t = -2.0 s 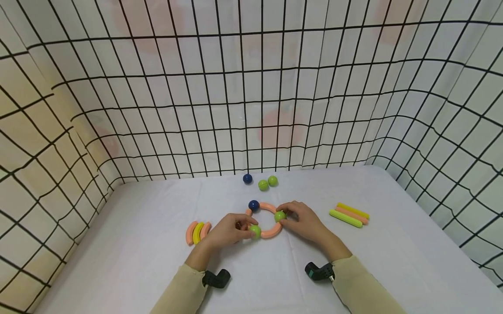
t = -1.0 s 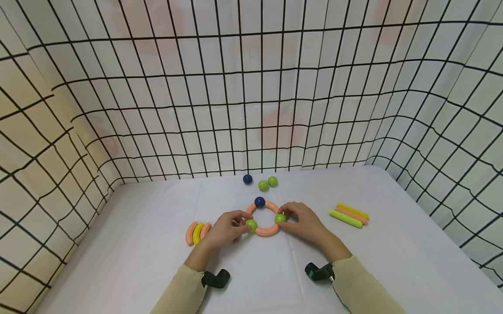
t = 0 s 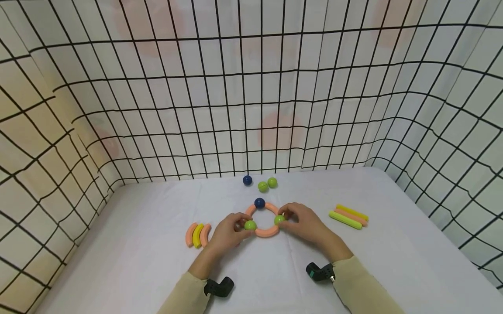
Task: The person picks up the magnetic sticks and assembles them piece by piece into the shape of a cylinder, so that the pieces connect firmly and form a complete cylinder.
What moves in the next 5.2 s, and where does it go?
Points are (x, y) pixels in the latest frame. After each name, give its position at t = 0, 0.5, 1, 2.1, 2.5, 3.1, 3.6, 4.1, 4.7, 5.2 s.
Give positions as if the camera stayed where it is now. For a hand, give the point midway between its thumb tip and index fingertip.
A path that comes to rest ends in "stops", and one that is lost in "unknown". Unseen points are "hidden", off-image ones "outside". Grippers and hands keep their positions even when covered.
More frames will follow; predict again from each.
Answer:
straight yellow magnetic stick: (353, 212) (353, 212) (353, 212) (349, 209) (350, 208) (354, 204) (357, 193) (349, 192) (332, 193) (322, 194)
right hand: (283, 217) (308, 195) (341, 192) (348, 205) (349, 206) (353, 199) (359, 187) (352, 183) (332, 186) (322, 186)

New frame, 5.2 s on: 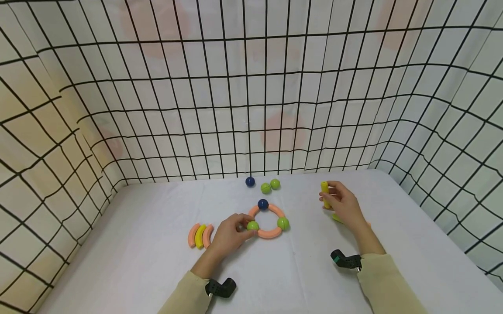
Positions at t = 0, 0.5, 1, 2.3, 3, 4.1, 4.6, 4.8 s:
straight yellow magnetic stick: (326, 195) (306, 197) (287, 193) (264, 189) stops
right hand: (325, 188) (306, 196) (289, 191) (266, 187) (265, 189) (267, 190) (280, 190) (288, 190)

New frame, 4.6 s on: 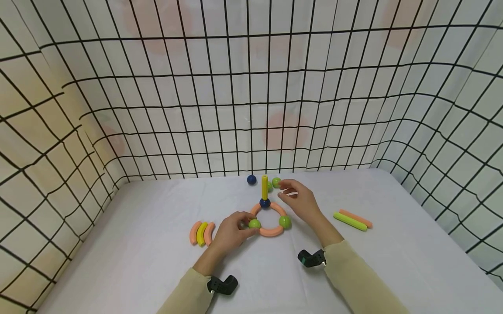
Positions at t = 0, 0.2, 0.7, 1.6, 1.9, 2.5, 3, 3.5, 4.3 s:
straight pink magnetic stick: (356, 218) (356, 218) (356, 218) hidden hidden (352, 213) (353, 213) (353, 211) (350, 201)
right hand: (282, 188) (290, 189) (313, 189) (342, 201) (345, 207) (350, 210) (352, 210) (352, 207) (346, 192)

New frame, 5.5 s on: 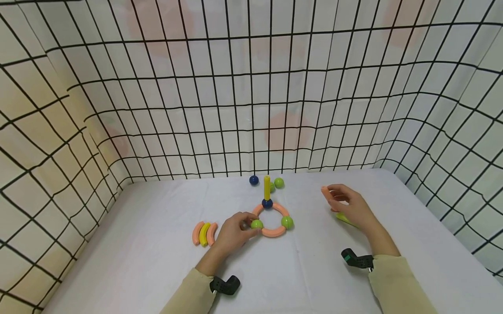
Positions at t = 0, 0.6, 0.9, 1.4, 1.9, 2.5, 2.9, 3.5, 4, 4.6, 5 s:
straight pink magnetic stick: (330, 198) (319, 197) (313, 197) (304, 199) (296, 201) (289, 205) stops
right hand: (330, 194) (319, 193) (314, 193) (306, 196) (297, 198) (290, 203) (290, 204) (289, 204) (290, 203) (309, 195) (321, 192)

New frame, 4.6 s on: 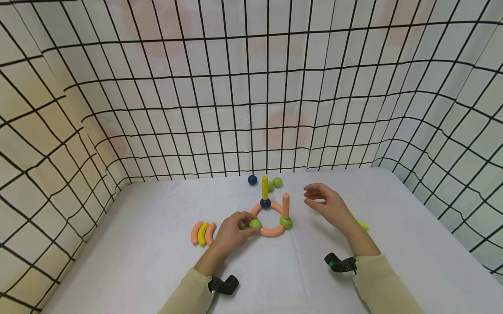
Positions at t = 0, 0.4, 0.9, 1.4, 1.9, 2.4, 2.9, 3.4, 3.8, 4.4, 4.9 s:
straight lime green magnetic stick: (362, 225) (362, 225) (362, 225) (362, 225) (362, 225) (351, 222) (346, 221) (338, 220) (327, 219) (315, 220) (306, 219)
right hand: (308, 194) (319, 191) (335, 192) (341, 204) (340, 212) (339, 215) (336, 212) (329, 209) (323, 208) (312, 209) (303, 208)

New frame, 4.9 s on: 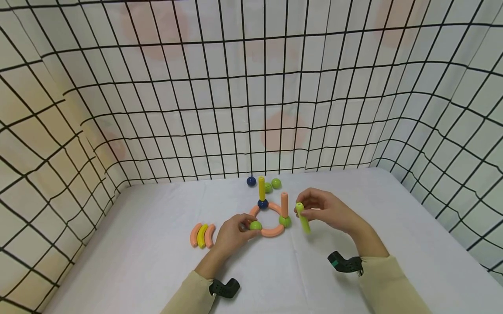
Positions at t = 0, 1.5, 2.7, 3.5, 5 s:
straight lime green magnetic stick: (303, 219) (263, 216) (254, 213) stops
right hand: (301, 209) (266, 207) (255, 204) (259, 199) (288, 201)

